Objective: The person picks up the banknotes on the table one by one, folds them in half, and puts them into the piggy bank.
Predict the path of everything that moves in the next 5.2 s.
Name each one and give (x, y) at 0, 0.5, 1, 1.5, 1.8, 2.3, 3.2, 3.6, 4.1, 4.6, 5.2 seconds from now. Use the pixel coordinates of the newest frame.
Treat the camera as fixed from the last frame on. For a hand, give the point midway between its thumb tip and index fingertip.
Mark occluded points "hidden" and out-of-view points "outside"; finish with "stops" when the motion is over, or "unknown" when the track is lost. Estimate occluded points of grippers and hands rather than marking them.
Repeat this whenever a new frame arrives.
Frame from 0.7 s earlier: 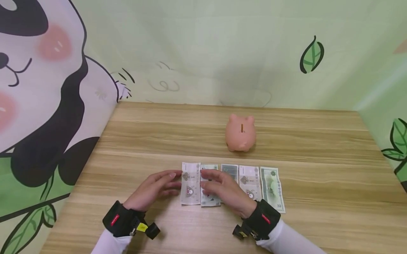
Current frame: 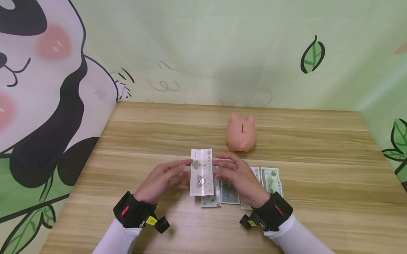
pale pink banknote: (202, 172) (231, 152) (251, 142) (252, 138) (251, 138) (249, 141) (247, 141) (247, 146) (252, 147) (250, 140) (249, 142)
left hand: (188, 161) (216, 145) (233, 136) (234, 133) (232, 135) (236, 137) (236, 139) (236, 139) (237, 141) (234, 137) (233, 137)
right hand: (214, 161) (236, 147) (253, 137) (257, 132) (257, 133) (251, 138) stops

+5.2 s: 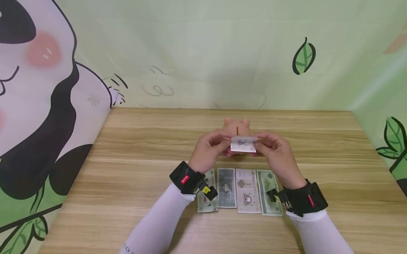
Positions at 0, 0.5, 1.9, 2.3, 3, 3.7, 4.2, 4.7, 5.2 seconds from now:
pale pink banknote: (244, 144) (242, 145) (242, 143) (243, 143) (241, 145) (241, 144) (242, 146) (240, 151) (240, 152)
left hand: (227, 139) (229, 142) (229, 142) (229, 139) (229, 142) (231, 142) (231, 144) (234, 153) (231, 153)
right hand: (246, 140) (244, 142) (245, 141) (246, 140) (243, 142) (242, 143) (241, 145) (238, 150) (236, 152)

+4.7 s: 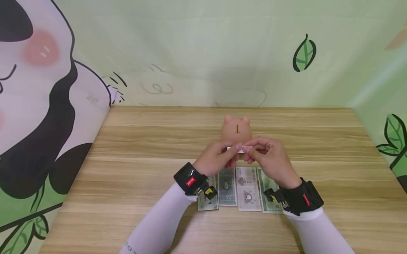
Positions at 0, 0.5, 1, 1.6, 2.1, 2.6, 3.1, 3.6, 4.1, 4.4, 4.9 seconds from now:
pale pink banknote: (240, 150) (240, 150) (241, 149) (241, 150) (238, 149) (237, 149) (241, 147) (240, 147) (241, 144) (242, 144) (244, 139)
right hand: (238, 148) (236, 150) (240, 149) (238, 149) (240, 150) (240, 149) (242, 149) (242, 148) (245, 145) (245, 144) (242, 138)

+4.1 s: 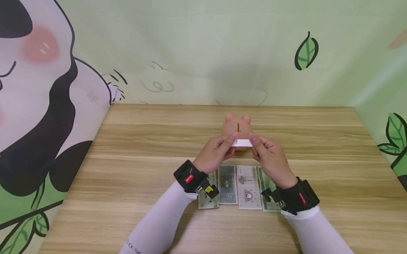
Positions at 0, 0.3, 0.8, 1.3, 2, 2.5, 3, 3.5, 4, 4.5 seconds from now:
pale pink banknote: (242, 143) (243, 143) (245, 138) (259, 132) (256, 129) (253, 136) (245, 124) (241, 122) (238, 124) (238, 125)
right hand: (246, 144) (246, 143) (243, 136) (257, 127) (256, 130) (250, 127) (240, 117) (234, 115) (234, 116) (234, 118)

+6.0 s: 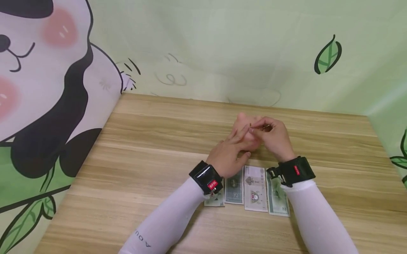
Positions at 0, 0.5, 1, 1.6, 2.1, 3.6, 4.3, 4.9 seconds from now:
green and white banknote: (277, 193) (277, 193) (277, 193) (277, 193) (277, 193) (284, 183) (267, 162) (251, 144)
left hand: (248, 146) (247, 146) (248, 146) (249, 141) (269, 160) (267, 165) (252, 145) (240, 132)
right hand: (245, 128) (248, 128) (248, 128) (253, 137) (280, 153) (292, 173) (275, 156) (251, 139)

